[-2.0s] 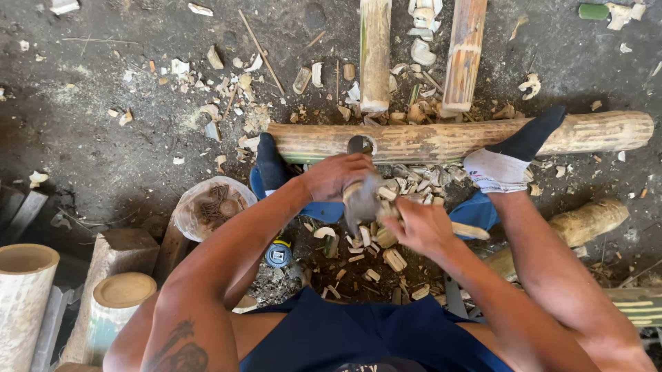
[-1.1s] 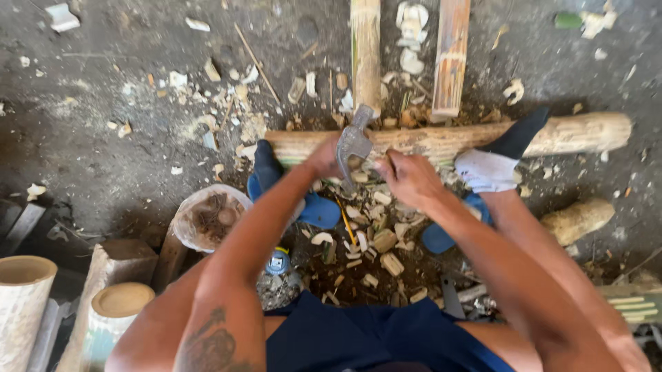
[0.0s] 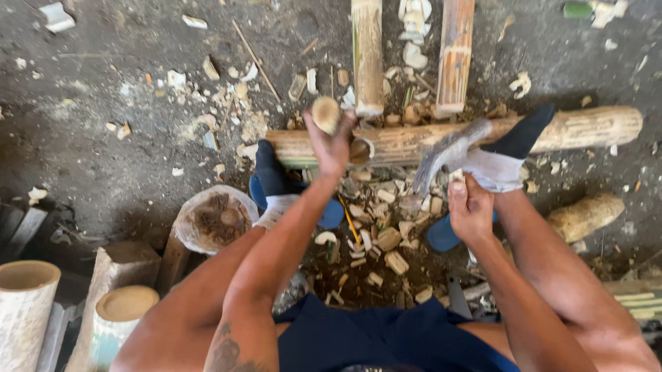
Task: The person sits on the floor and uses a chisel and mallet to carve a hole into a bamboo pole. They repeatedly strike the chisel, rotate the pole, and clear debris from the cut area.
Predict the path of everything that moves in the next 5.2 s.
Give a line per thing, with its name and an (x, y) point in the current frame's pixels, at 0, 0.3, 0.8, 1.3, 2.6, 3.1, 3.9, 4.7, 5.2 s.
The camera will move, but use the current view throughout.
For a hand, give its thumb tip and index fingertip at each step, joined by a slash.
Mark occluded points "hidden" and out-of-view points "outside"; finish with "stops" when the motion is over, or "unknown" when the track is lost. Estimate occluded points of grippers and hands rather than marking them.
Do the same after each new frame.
claw hammer with wooden handle: (453, 170) (461, 174) (417, 223) (390, 229) (383, 242) (387, 228) (389, 227) (421, 193) (424, 192)
chisel with wooden handle: (331, 124) (363, 117) (369, 195) (369, 188) (372, 186) (374, 183) (375, 176) (379, 161) (375, 174)
left hand: (366, 129)/(344, 114) (377, 119)/(369, 100) (356, 224)/(384, 209) (369, 222)/(383, 204) (376, 205)/(393, 187) (372, 202)/(386, 190) (378, 185)/(388, 168) (379, 179)/(388, 153) (380, 203)/(398, 194)
right hand: (455, 183)/(450, 191) (460, 187)/(459, 185) (414, 233)/(433, 229) (384, 241)/(401, 233) (387, 247)/(407, 233) (389, 246)/(408, 238) (390, 239)/(415, 232) (420, 203)/(429, 204) (422, 205)/(428, 202)

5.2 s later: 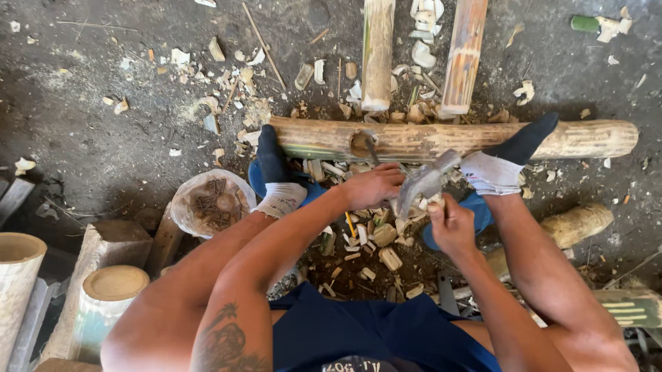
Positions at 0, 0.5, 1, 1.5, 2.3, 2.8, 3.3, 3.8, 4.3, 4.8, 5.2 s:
claw hammer with wooden handle: (431, 194) (427, 208) (423, 188) (422, 164) (439, 192) (421, 208) (391, 225) (361, 227) (377, 202) (358, 213) (366, 213)
chisel with wooden handle: (383, 174) (388, 164) (387, 161) (383, 166) (387, 167) (364, 175) (360, 169) (357, 167) (359, 164) (354, 162) (356, 157)
left hand: (385, 203)/(404, 195) (395, 190)/(417, 173) (398, 184)/(418, 155) (387, 188)/(401, 176) (397, 196)/(401, 170) (366, 196)/(382, 182) (363, 190)/(377, 171) (360, 193)/(373, 173) (357, 183)/(373, 167) (356, 182)/(367, 167) (356, 178)/(370, 157)
right hand: (429, 207)/(434, 205) (421, 217)/(429, 215) (427, 201)/(432, 197) (422, 176)/(424, 177) (439, 202)/(439, 203) (419, 220)/(432, 229) (389, 229)/(408, 227) (360, 247)/(385, 231) (376, 213)/(399, 214) (363, 222)/(387, 216) (368, 221)/(392, 216)

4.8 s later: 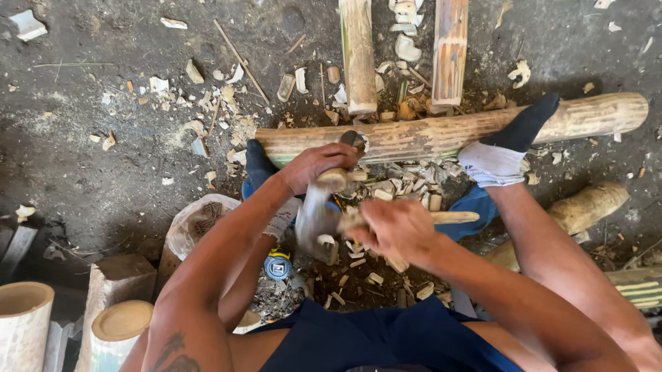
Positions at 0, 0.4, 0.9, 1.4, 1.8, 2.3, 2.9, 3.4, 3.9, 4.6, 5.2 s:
claw hammer with wooden handle: (346, 220) (354, 220) (383, 172) (422, 176) (408, 142) (425, 185) (356, 217) (380, 172) (416, 152) (398, 134) (416, 153)
chisel with wooden handle: (339, 165) (340, 160) (343, 148) (358, 143) (356, 175) (353, 174) (352, 161) (352, 146) (356, 158) (341, 126) (356, 179)
left hand: (343, 185)/(353, 170) (342, 182)/(354, 160) (353, 169)/(364, 147) (360, 160)/(371, 133) (358, 184)/(373, 182) (352, 187)/(370, 173) (351, 177)/(365, 159) (360, 157)/(370, 141) (356, 174)/(371, 150) (353, 149)/(357, 131) (352, 189)/(368, 175)
right hand: (351, 230)/(377, 219) (355, 229)/(381, 220) (391, 187)/(398, 182) (409, 184)/(409, 163) (413, 155)/(420, 165) (428, 199)/(435, 207) (357, 223)/(382, 210) (376, 182)/(392, 180) (421, 177)/(430, 177) (404, 156)/(410, 153) (419, 167)/(424, 180)

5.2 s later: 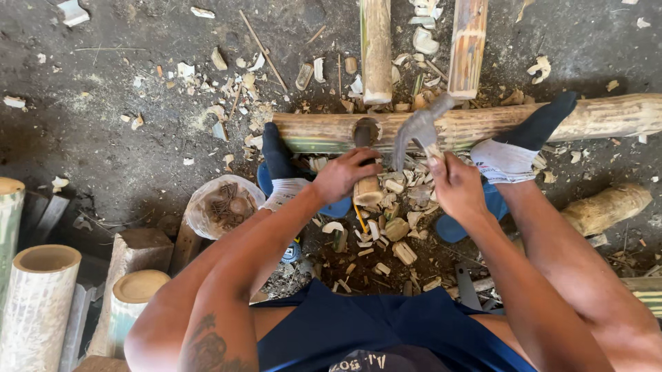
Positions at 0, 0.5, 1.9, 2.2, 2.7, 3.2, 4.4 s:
claw hammer with wooden handle: (429, 147) (409, 196) (448, 172) (432, 182) hidden hidden (447, 161)
chisel with wooden handle: (366, 170) (369, 155) (396, 206) (384, 206) (406, 199) stops
short pale greenish bamboo tube: (375, 39) (375, 39) (375, 39) (375, 39) (375, 39) outside (404, 74)
left hand: (363, 181)/(380, 168) (369, 170)/(379, 147) (393, 219)/(410, 217) (384, 217)/(401, 217) (357, 151)/(365, 134) (353, 102)/(351, 108) (406, 114)/(379, 51)
right hand: (431, 161)/(437, 174) (401, 199)/(414, 198) (448, 176)/(448, 183) (436, 184)/(441, 182) (384, 107)/(393, 95) (363, 84)/(378, 81) (443, 171)/(449, 172)

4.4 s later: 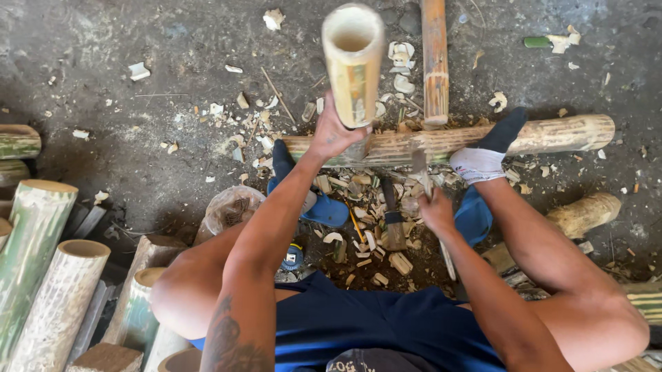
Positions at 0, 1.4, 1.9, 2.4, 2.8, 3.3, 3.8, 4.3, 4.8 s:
claw hammer with wooden handle: (425, 186) (454, 32) (472, 38) (417, 36) (414, 71) (414, 81) (411, 207) (412, 219) (412, 219)
short pale greenish bamboo tube: (354, 93) (365, 93) (360, 104) (365, 102) (369, 110) (365, 106) (369, 185) (375, 107) (368, 122)
left hand: (369, 130)/(345, 88) (384, 86)/(360, 25) (382, 103)/(368, 31) (386, 95)/(369, 34) (390, 100)/(371, 41) (385, 103)/(366, 44) (388, 270)/(413, 239) (402, 148)/(382, 75) (360, 109)/(383, 83)
right hand: (421, 194)/(428, 196) (457, 60)/(462, 48) (466, 57)/(479, 46) (456, 75)/(472, 55) (447, 103)/(453, 86) (436, 117)/(439, 103) (415, 209)/(419, 209) (473, 115)/(423, 93) (408, 104)/(383, 98)

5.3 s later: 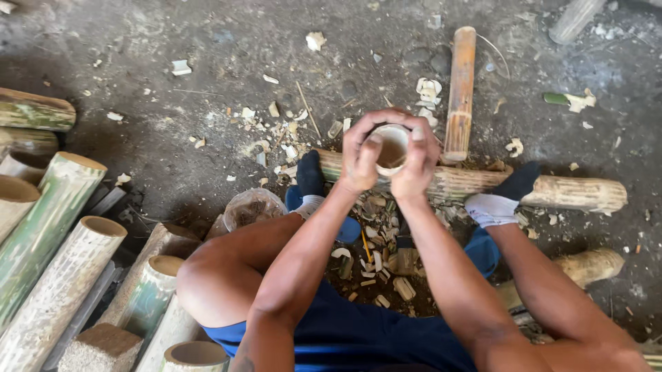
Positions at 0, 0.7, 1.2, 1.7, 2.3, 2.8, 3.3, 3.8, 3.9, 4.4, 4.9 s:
long bamboo pole with a carved hole: (469, 185) (469, 185) (469, 185) (469, 185) (432, 163) (422, 177) (341, 163) (336, 175) stops
short pale greenish bamboo tube: (390, 153) (365, 130) (381, 117) (372, 80) (370, 99) stops
yellow pencil: (365, 244) (365, 244) (365, 244) (365, 244) (365, 244) (365, 244) (365, 244) (365, 244) (365, 244) (365, 244) (374, 233)
left hand: (378, 137)/(403, 119) (304, 121)/(308, 110) (394, 142)/(362, 130) (375, 166)/(371, 147) (360, 186)/(380, 159) (361, 199)/(380, 165) (329, 195)/(346, 159) (340, 202)/(352, 167) (335, 191)/(346, 163) (355, 183)/(363, 162) (356, 196)/(362, 168)
right hand: (420, 137)/(401, 131) (420, 95)/(379, 84) (385, 171)/(400, 163) (366, 130)/(383, 112) (426, 179)/(446, 149) (463, 195)/(460, 167) (433, 200)/(429, 166) (436, 209)/(430, 175) (430, 210)/(426, 175) (379, 254)/(372, 247) (369, 246)/(376, 247)

